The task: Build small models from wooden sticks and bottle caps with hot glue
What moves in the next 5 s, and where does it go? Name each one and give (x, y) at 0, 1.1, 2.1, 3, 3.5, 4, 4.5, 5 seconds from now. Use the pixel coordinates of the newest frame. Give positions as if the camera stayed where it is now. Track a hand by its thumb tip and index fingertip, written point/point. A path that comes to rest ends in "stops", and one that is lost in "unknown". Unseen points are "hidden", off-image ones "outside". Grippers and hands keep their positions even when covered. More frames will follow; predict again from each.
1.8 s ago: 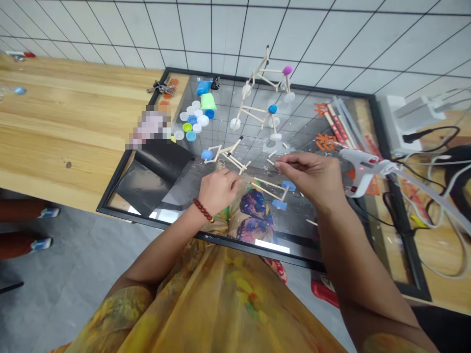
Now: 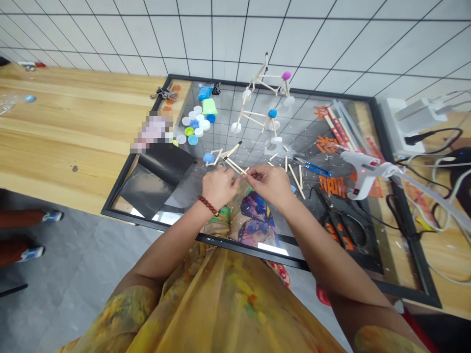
stick bicycle frame with handlebar and blue cap wheel: (227, 160) (228, 150) (224, 151) (224, 150) (226, 150) (227, 150) (231, 159) (231, 157)
left hand: (241, 178)/(231, 181) (245, 168)/(245, 168) (246, 166)/(245, 166) (247, 166)/(245, 166) (247, 167)/(245, 166) (247, 168)/(247, 166) (235, 181)/(238, 181) (251, 173)/(251, 169)
right hand: (246, 176)/(245, 179) (254, 174)/(251, 177) (252, 170)/(249, 165) (251, 171)/(249, 171) stops

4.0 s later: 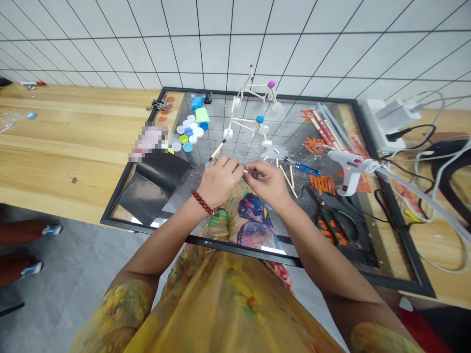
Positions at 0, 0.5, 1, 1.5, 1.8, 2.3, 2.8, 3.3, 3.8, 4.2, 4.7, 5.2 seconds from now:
stick bicycle frame with handlebar and blue cap wheel: (219, 156) (223, 164) (224, 162) (223, 164) (224, 163) (226, 163) (225, 164) (228, 164) (228, 166) (228, 170) (230, 164) (225, 164)
left hand: (239, 171)/(239, 169) (228, 185)/(232, 184) (244, 176)/(244, 172) (244, 177)/(245, 174) (241, 180)/(248, 177) (243, 180)/(250, 178) (245, 180)/(249, 177) (250, 179)/(252, 179) (251, 179)/(252, 178) (256, 176)/(254, 179) (254, 177)/(253, 178) (243, 177)/(253, 168)
right hand: (243, 173)/(241, 173) (242, 173)/(242, 175) (244, 174)/(241, 175) (246, 175)/(242, 175) (247, 176)/(243, 175) (248, 177)/(243, 176) (249, 178)/(244, 177) (252, 177)/(245, 176) (253, 177)/(246, 177) (255, 177)/(244, 176) (256, 178)/(245, 176) (256, 178)/(250, 179)

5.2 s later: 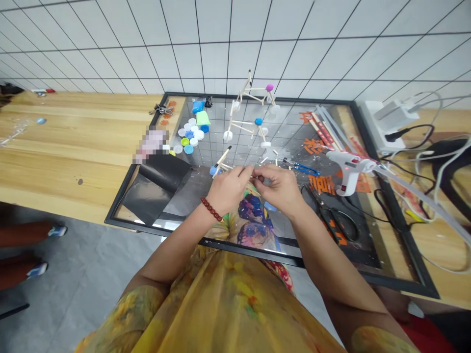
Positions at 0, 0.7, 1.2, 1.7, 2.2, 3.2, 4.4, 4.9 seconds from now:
two-stick fork with blue cap wheel: hidden (258, 178) (268, 182) (258, 177) (256, 177) stops
right hand: (255, 178)/(248, 179) (254, 187)/(256, 180) (263, 187)/(259, 176) (252, 178)/(246, 172) (253, 176)/(247, 171) (251, 180)/(249, 163) (250, 180)/(254, 160) (250, 182)/(256, 159)

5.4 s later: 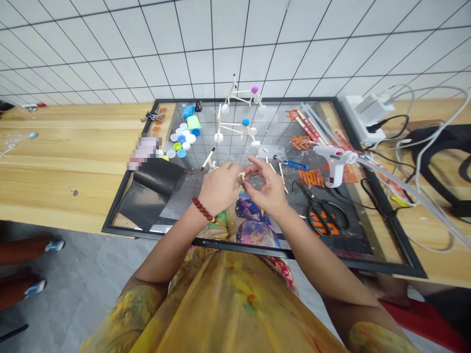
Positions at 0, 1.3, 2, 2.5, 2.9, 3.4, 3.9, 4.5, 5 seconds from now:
stick bicycle frame with handlebar and blue cap wheel: (212, 165) (212, 164) (212, 164) (222, 173) (222, 173) (226, 170) (223, 170) (220, 171) (219, 171)
two-stick fork with blue cap wheel: (245, 177) (246, 183) (245, 179) (247, 176) (246, 173) (249, 171) (244, 171) (247, 168) (247, 168)
left hand: (234, 175)/(239, 176) (237, 176)/(244, 173) (238, 175)/(245, 171) (226, 196)/(235, 192) (218, 184)/(212, 162) (223, 169)/(225, 166) (219, 173)/(221, 168) (216, 172)/(219, 170) (215, 173)/(217, 171)
right hand: (243, 182)/(246, 158) (249, 180)/(260, 151) (241, 183)/(239, 170) (240, 181)/(240, 172) (239, 179)/(239, 171) (243, 180)/(242, 170) (241, 178)/(238, 171) (246, 176)/(240, 168) (246, 172)/(243, 169)

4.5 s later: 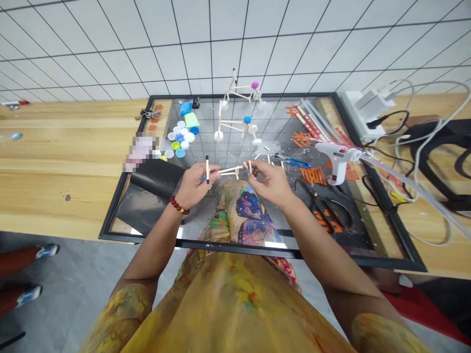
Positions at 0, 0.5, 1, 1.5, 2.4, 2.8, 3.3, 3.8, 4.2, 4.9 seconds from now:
two-stick fork with blue cap wheel: (249, 168) (250, 167) (245, 169) (239, 174) (240, 175) (241, 171) stops
right hand: (249, 176)/(243, 168) (249, 172)/(246, 169) (242, 175)/(243, 174) (238, 181)/(246, 176) (242, 179)/(241, 177) (242, 176)/(243, 175) (244, 176)/(244, 176) (245, 176)/(245, 177) (241, 175)/(242, 176) (240, 174)/(242, 174)

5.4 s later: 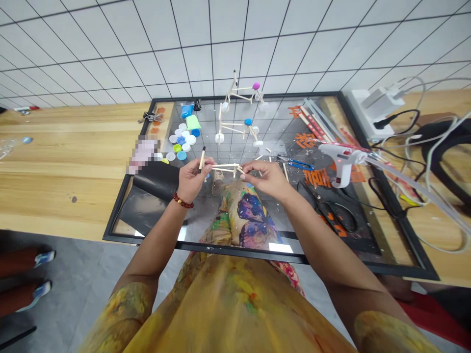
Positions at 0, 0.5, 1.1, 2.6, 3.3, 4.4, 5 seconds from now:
stick bicycle frame with handlebar and blue cap wheel: (217, 168) (217, 168) (219, 168) (218, 168) (210, 168) (208, 164) (209, 161)
left hand: (212, 165)/(212, 163) (212, 166)/(211, 164) (214, 166)/(214, 165) (222, 197)/(228, 192) (226, 174)/(233, 170) (228, 171)/(232, 170) (228, 169)/(235, 167)
right hand: (240, 175)/(242, 177) (242, 173)/(246, 174) (235, 174)/(236, 170) (235, 170)/(233, 172) (237, 172)/(236, 171) (235, 174)/(235, 173) (238, 170)/(234, 174)

